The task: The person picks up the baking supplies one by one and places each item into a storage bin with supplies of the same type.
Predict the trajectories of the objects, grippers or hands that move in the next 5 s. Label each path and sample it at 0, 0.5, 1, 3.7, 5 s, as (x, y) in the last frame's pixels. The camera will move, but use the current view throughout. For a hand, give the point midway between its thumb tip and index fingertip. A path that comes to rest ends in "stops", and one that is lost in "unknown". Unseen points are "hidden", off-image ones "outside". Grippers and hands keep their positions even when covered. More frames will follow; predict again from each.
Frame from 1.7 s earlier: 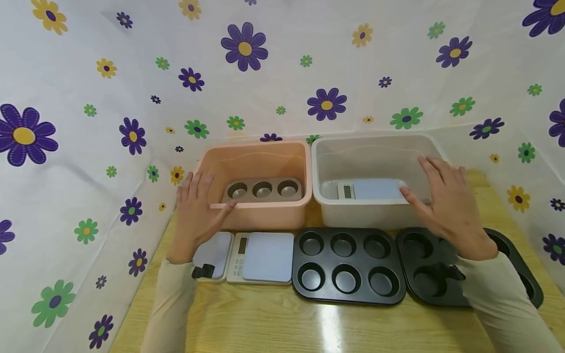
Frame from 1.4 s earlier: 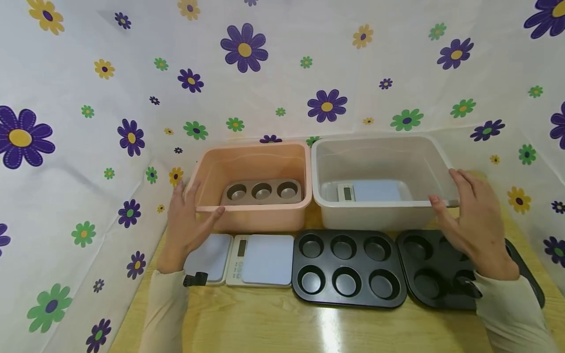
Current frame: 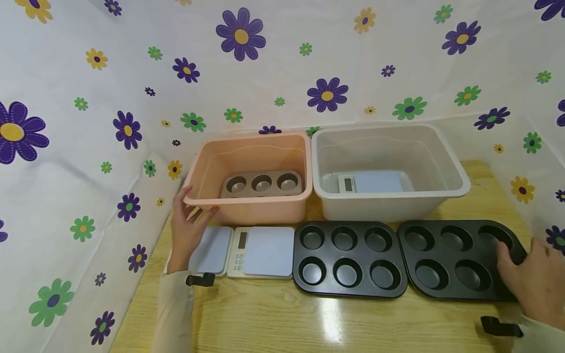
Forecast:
black six-cup muffin pan: (463, 258) (464, 258) (468, 256) hidden (327, 160)

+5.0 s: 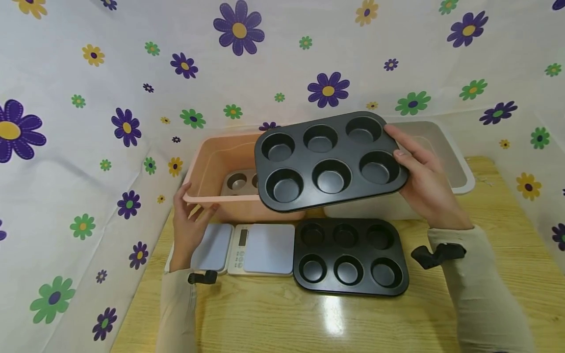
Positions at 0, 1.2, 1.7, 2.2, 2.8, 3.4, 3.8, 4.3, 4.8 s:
black six-cup muffin pan: (327, 157) (262, 153) (248, 158) (248, 163) (247, 167) (251, 172) (260, 187) stops
right hand: (391, 138) (314, 135) (293, 136) (284, 138) (275, 142) (275, 145) (279, 140) (292, 147) (309, 172)

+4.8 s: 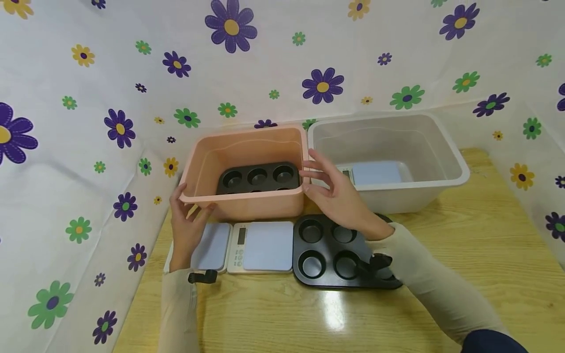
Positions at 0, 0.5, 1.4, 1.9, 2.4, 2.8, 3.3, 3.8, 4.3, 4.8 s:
right hand: (305, 168) (326, 196) (358, 217) (372, 225) (381, 230) (385, 229) (395, 232) (398, 235) (396, 236) (397, 230)

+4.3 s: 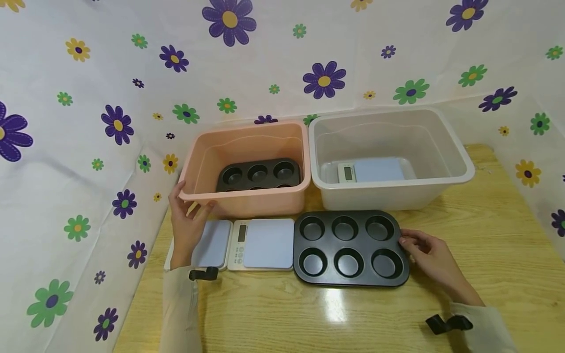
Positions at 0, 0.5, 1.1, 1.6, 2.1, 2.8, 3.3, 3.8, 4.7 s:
black six-cup muffin pan: (349, 246) (352, 246) (352, 246) (353, 246) (349, 241) (335, 220) (317, 188) (292, 168) (257, 151)
right hand: (398, 233) (399, 228) (396, 226) (401, 224) (404, 219) (396, 201) (379, 176) (350, 150) (301, 126)

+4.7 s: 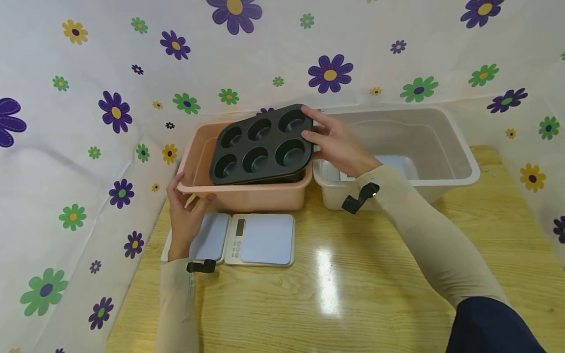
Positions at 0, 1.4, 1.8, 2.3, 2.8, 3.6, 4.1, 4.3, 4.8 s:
black six-cup muffin pan: (259, 145) (245, 160) (265, 175) stops
left hand: (203, 184) (202, 183) (202, 183) (203, 183) (198, 185) (194, 218) (190, 222) (189, 225) (190, 230)
right hand: (305, 121) (275, 135) (274, 135) (287, 132) (324, 132) (380, 137) (420, 146) (437, 147) (467, 153)

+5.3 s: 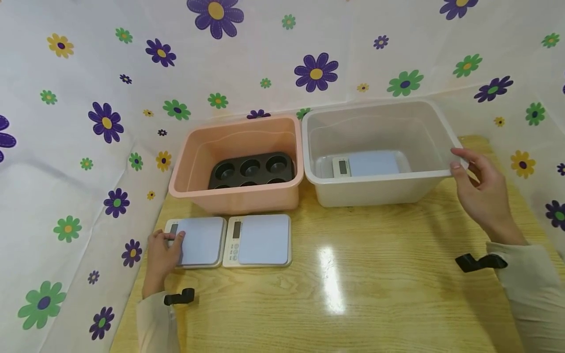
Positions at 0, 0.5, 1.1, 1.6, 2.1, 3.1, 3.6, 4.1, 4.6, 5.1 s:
white digital kitchen scale: (192, 241) (190, 243) (186, 248) (181, 244) (198, 229) (279, 174) (301, 152) (331, 139) (363, 128) (375, 139)
left hand: (184, 236) (179, 236) (168, 237) (159, 233) (172, 217) (243, 165) (263, 146) (294, 128) (326, 117) (343, 122)
right hand: (448, 157) (444, 163) (441, 166) (439, 167) stops

